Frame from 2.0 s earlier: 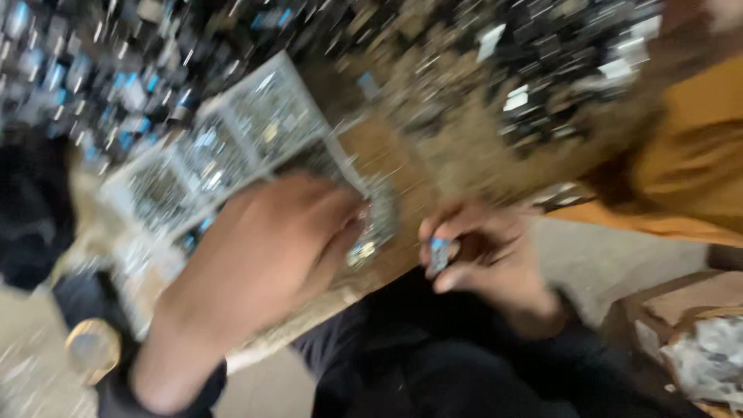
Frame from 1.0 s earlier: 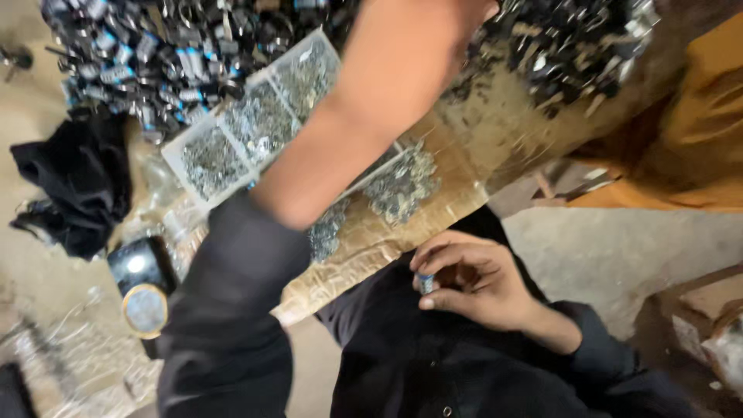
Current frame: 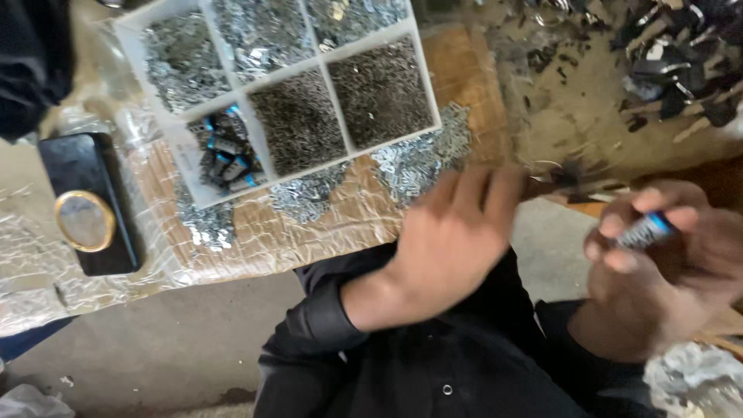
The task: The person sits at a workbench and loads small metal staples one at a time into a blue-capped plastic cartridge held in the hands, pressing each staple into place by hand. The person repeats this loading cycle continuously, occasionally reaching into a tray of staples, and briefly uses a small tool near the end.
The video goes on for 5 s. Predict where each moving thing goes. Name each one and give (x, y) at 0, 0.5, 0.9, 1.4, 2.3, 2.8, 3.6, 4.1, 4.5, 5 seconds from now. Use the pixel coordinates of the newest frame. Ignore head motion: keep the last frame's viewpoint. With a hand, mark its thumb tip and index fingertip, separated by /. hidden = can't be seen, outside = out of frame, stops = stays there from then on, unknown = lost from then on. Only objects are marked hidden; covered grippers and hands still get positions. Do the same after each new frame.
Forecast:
blue-capped grey slotted cylinder: (644, 231) (517, 186) (440, 285) (429, 284) (355, 304) (365, 295) (414, 272) (440, 274) (411, 280) (354, 296)
pair of black-headed keys on a ring: (560, 178) (458, 187) stops
left hand: (500, 202)/(514, 173) (394, 240)/(388, 231) (379, 249)/(371, 222) (384, 255)/(378, 229) (338, 298)/(322, 288) (299, 256)/(259, 221) (407, 290)/(403, 269) (392, 249)/(383, 222) (396, 284)/(388, 276) (316, 267)/(288, 256)
right hand: (580, 242)/(637, 207) (496, 210)/(530, 165) (451, 301)/(449, 267) (435, 300)/(434, 270) (368, 322)/(350, 288) (375, 317)/(362, 282) (419, 295)/(414, 259) (443, 294)/(441, 257) (421, 294)/(415, 260) (365, 315)/(349, 280)

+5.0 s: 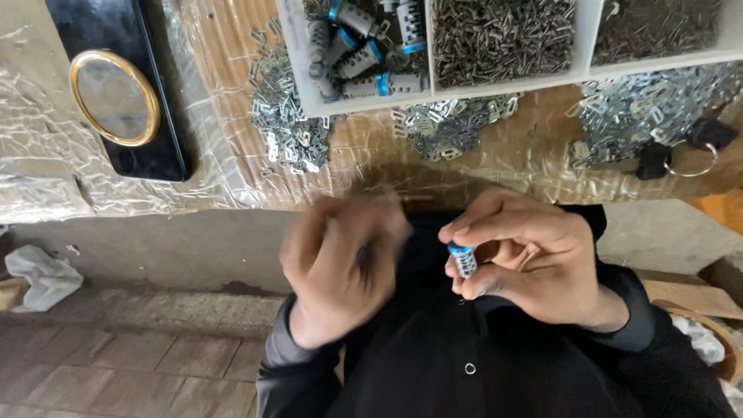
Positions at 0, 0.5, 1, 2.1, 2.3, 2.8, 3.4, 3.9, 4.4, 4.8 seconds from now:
blue-capped grey slotted cylinder: (463, 259) (490, 249) (493, 259) (548, 257) (550, 272) (528, 252) (506, 257) (481, 274) (516, 251) (498, 246)
left hand: (416, 215)/(387, 196) (413, 249)/(413, 250) (490, 276)/(503, 269) (465, 213)/(457, 166) (460, 219)/(455, 173) (442, 210)/(454, 185) (486, 289)/(487, 273) (405, 188)/(345, 131) (395, 225)/(392, 225) (499, 255)/(507, 254)
right hand: (473, 284)/(461, 239) (497, 273)/(497, 222) (501, 279)/(497, 239) (543, 281)/(553, 230) (548, 291)/(556, 242) (528, 283)/(536, 225) (509, 286)/(507, 236) (488, 303)/(482, 251) (515, 282)/(520, 223) (500, 270)/(505, 228)

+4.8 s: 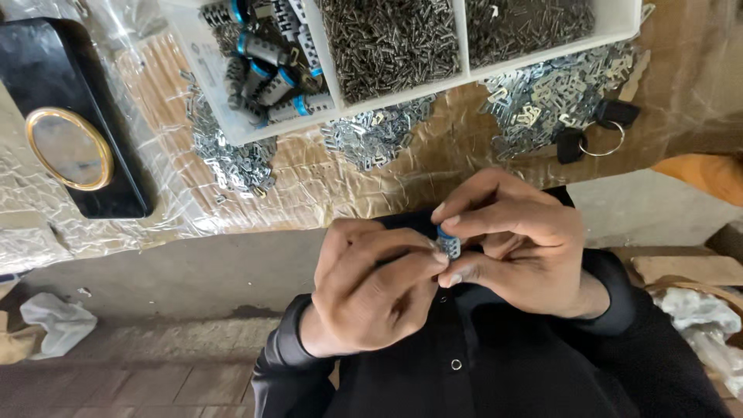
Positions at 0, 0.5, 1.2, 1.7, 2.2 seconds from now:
blue-capped grey slotted cylinder: (448, 243) (654, 213) (421, 277) hidden hidden
pair of black-headed keys on a ring: (597, 132) (597, 132) (340, 301) hidden hidden
left hand: (442, 253)/(440, 251) (538, 208)/(557, 177) (376, 293)/(348, 285) (253, 118)/(223, 91) (310, 96)/(299, 74)
right hand: (453, 267)/(451, 225) (640, 235)/(661, 207) (440, 283)/(433, 256) (443, 276)/(448, 195) (393, 51)/outside

